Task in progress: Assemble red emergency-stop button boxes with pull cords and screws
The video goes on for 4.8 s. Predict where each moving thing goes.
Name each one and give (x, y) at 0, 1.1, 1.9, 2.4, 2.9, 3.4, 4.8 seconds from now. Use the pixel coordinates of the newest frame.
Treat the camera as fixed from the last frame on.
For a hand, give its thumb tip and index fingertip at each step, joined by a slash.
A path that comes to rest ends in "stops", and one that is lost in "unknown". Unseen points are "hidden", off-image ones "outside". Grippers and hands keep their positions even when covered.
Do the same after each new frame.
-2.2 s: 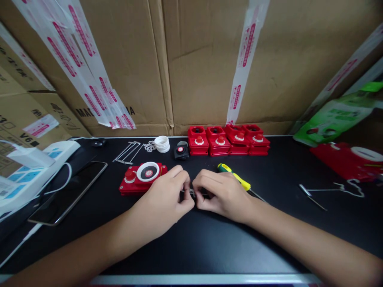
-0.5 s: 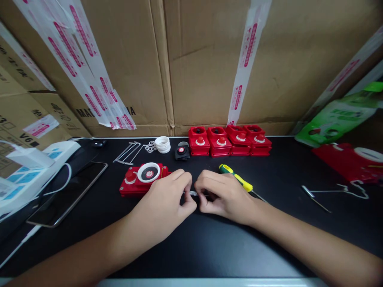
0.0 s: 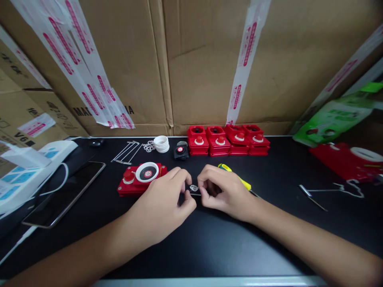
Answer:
left hand: (184, 193)/(189, 192) (191, 194)/(198, 187) (188, 188)/(197, 181) (189, 186)/(193, 188) (191, 188)/(195, 187) (191, 191)/(196, 189) (193, 191)/(194, 193)
right hand: (204, 189)/(203, 192) (204, 190)/(206, 189) (206, 188)/(207, 187) (203, 186)/(201, 182) (199, 188)/(200, 190) (200, 192)/(201, 193) (202, 194)/(203, 195)

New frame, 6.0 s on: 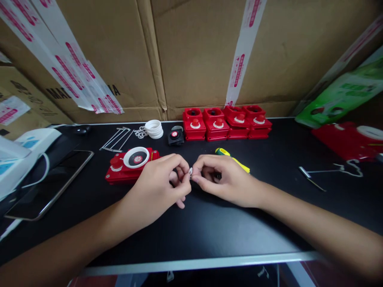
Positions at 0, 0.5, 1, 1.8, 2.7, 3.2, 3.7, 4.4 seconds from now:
white pull cord: (190, 171) (188, 179) (193, 172) (198, 166) (194, 176) (195, 173) (194, 178) (197, 171)
thin metal T-ended rod: hidden hidden (197, 178) (205, 175) hidden hidden hidden hidden
left hand: (188, 181)/(187, 181) (180, 185)/(180, 183) (183, 180)/(183, 178) (189, 175)/(184, 177) (193, 180)/(191, 181) (196, 180)/(194, 178) (189, 184)/(189, 183) (191, 179)/(191, 180)
right hand: (194, 180)/(197, 182) (196, 185)/(198, 185) (201, 171)/(203, 171) (205, 158)/(214, 160) (195, 178)/(196, 178) (196, 180)/(200, 178) (199, 185)/(202, 183) (198, 178)/(197, 174)

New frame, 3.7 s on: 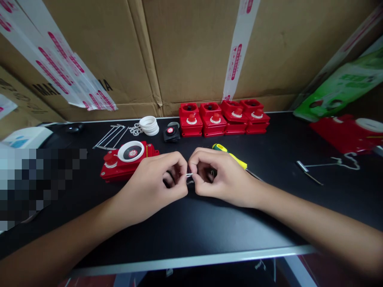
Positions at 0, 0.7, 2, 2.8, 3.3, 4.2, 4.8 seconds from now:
white pull cord: (189, 175) (192, 168) (186, 178) (192, 169) (193, 170) (193, 164) (186, 164)
left hand: (184, 181)/(184, 181) (187, 176)/(187, 177) (189, 176)/(183, 169) (184, 183)/(186, 172) (183, 182)/(188, 179) (186, 179)/(186, 178) (184, 180)/(183, 172)
right hand: (195, 182)/(197, 180) (193, 174)/(192, 171) (193, 178)/(194, 175) (204, 167)/(206, 168) (203, 166)/(208, 168) (198, 165)/(203, 162) (182, 177)/(186, 176)

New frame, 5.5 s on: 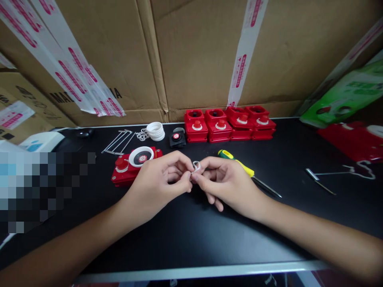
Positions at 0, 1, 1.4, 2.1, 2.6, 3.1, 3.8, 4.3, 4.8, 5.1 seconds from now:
white pull cord: (196, 167) (194, 178) (194, 182) (194, 183) (192, 177) (193, 183) (190, 179) (192, 178) (193, 180) (194, 182)
left hand: (193, 179)/(192, 174) (182, 182)/(187, 189) (182, 185)/(188, 191) (181, 186)/(187, 191) (185, 184)/(187, 185) (187, 188)/(188, 189) (189, 185)/(186, 182) (196, 186)/(188, 183) (197, 191)/(189, 185) (195, 193)/(190, 186)
right hand: (188, 183)/(195, 180) (186, 189)/(191, 190) (185, 195)/(192, 195) (190, 199)/(194, 196) (197, 181)/(198, 174) (199, 183)/(199, 184) (199, 180)/(206, 182) (196, 184)/(199, 182) (199, 184)/(200, 193) (200, 185)/(201, 192)

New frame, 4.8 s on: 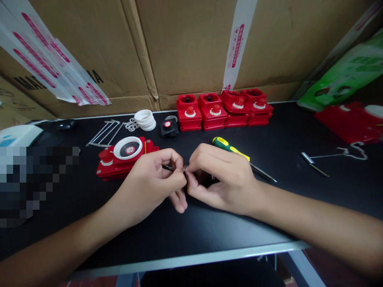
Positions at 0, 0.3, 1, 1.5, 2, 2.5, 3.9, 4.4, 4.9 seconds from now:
red button box with white ring: (124, 159) (124, 159) (124, 159) (124, 159) (124, 159) (124, 159) (124, 159) (124, 159) (135, 155)
white pull cord: (185, 169) (186, 172) (185, 170) (184, 169) (185, 169) (184, 168) (199, 163) (208, 150) (198, 188)
thin metal T-ended rod: hidden hidden hidden (195, 171) (195, 171) (195, 172) (200, 172) (201, 171) (183, 168)
left hand: (189, 181)/(181, 175) (188, 183)/(181, 176) (189, 184)/(182, 177) (188, 180)/(179, 174) (184, 177)/(180, 172) (183, 179)/(180, 175) (178, 181)/(176, 176) (187, 172)/(183, 182) (153, 147)/(152, 138)
right hand: (190, 173)/(192, 182) (192, 174)/(193, 181) (192, 174)/(190, 178) (191, 177)/(189, 170) (192, 171)/(189, 170) (191, 177)/(190, 170) (204, 149)/(216, 159) (224, 127)/(233, 137) (191, 172)/(188, 165)

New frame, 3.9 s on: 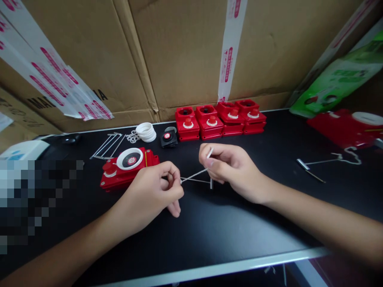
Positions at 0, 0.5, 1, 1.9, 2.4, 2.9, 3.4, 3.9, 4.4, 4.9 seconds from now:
red button box with white ring: (127, 169) (127, 169) (136, 167) (107, 166) (119, 172) (119, 172) (149, 173) (159, 175) (157, 170) (158, 166)
white pull cord: (198, 173) (206, 159) (198, 198) (198, 198) (198, 198) (198, 198) (198, 198) (186, 181) (190, 187) (192, 186)
thin metal T-ended rod: (199, 181) (200, 181) (182, 178) (294, 124) (100, 110) (101, 151) (100, 146) stops
green and yellow screwdriver: (235, 163) (235, 163) (235, 163) (235, 163) (235, 163) (235, 163) (235, 163) (225, 152) (262, 163) (260, 126)
left hand: (177, 191)/(176, 186) (187, 182)/(183, 193) (153, 160)/(153, 151) (157, 180)/(154, 179) (176, 197)/(177, 192) (177, 196)/(182, 187) (155, 178)/(157, 161) (149, 189)/(165, 159) (153, 184)/(164, 149) (155, 180)/(163, 147)
right hand: (200, 161)/(212, 170) (218, 139)/(227, 148) (190, 182)/(188, 175) (288, 67)/(278, 119) (92, 117)/(103, 123) (97, 154)/(92, 147) (197, 131)/(189, 138) (214, 154)/(217, 149) (238, 127)/(240, 142) (254, 120)/(270, 116)

